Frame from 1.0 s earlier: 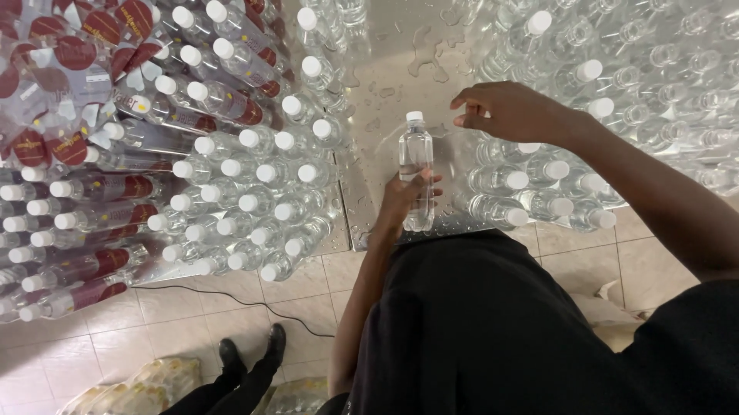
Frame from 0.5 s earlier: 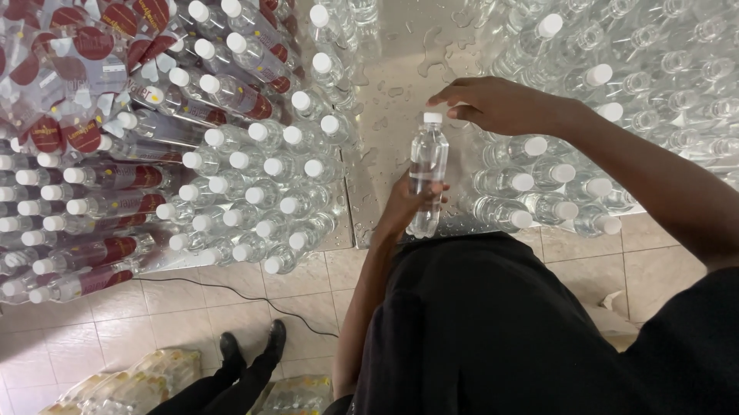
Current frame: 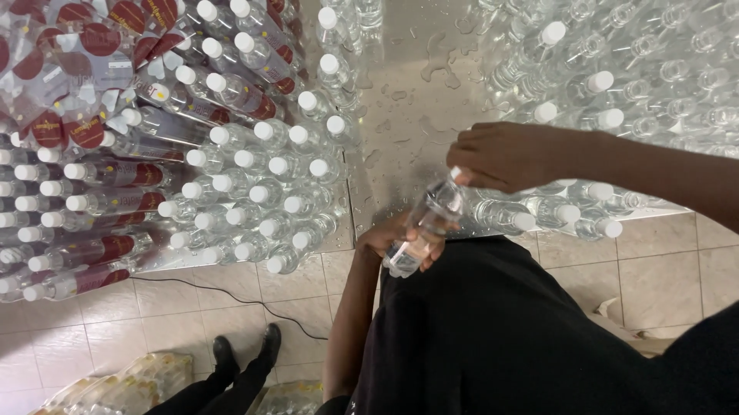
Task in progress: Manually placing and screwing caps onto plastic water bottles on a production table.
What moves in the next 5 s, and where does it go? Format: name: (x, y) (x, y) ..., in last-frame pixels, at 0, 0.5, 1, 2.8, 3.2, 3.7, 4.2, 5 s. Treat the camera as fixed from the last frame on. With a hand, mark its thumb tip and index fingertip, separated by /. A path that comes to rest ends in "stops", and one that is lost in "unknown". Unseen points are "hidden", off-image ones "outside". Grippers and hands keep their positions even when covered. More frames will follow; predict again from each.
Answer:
clear water bottle with white cap: (428, 222) (442, 187) (421, 226) (375, 26) stops
clear water bottle with white cap: (531, 60) (531, 60) (531, 60) (529, 54) (462, 125) (410, 158) (420, 169) (417, 238)
left hand: (420, 238)/(445, 237) (454, 217)/(426, 181) (423, 244)/(438, 232) (442, 216)/(419, 178) (455, 194)/(423, 146) (427, 179)/(419, 172) (431, 208)/(420, 177) (387, 268)/(422, 264)
right hand: (457, 182)/(458, 169) (452, 127)/(491, 150) (448, 176)/(465, 166) (529, 46)/(548, 12) (471, 109)/(482, 91) (450, 101)/(451, 99) (441, 121)/(426, 117) (457, 205)/(458, 185)

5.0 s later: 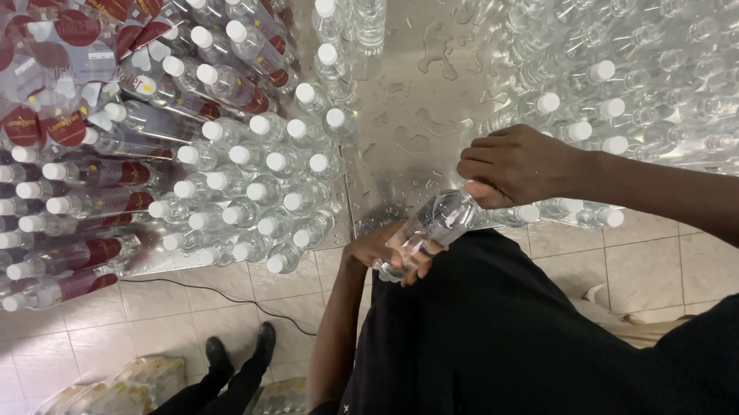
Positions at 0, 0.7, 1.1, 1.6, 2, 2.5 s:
clear water bottle with white cap: (430, 232) (442, 170) (400, 106) (374, 36) stops
clear water bottle with white cap: (522, 115) (522, 115) (522, 113) (523, 111) (523, 110) (434, 157)
left hand: (397, 264)/(431, 259) (436, 206)/(410, 170) (425, 175)/(381, 137) (443, 202)/(413, 160) (445, 195)/(427, 156) (453, 174)/(433, 145)
right hand: (471, 198)/(469, 176) (457, 119)/(485, 139) (387, 83)/(396, 70) (437, 47)/(486, 45) (527, 99)/(548, 89) (453, 104)/(453, 92)

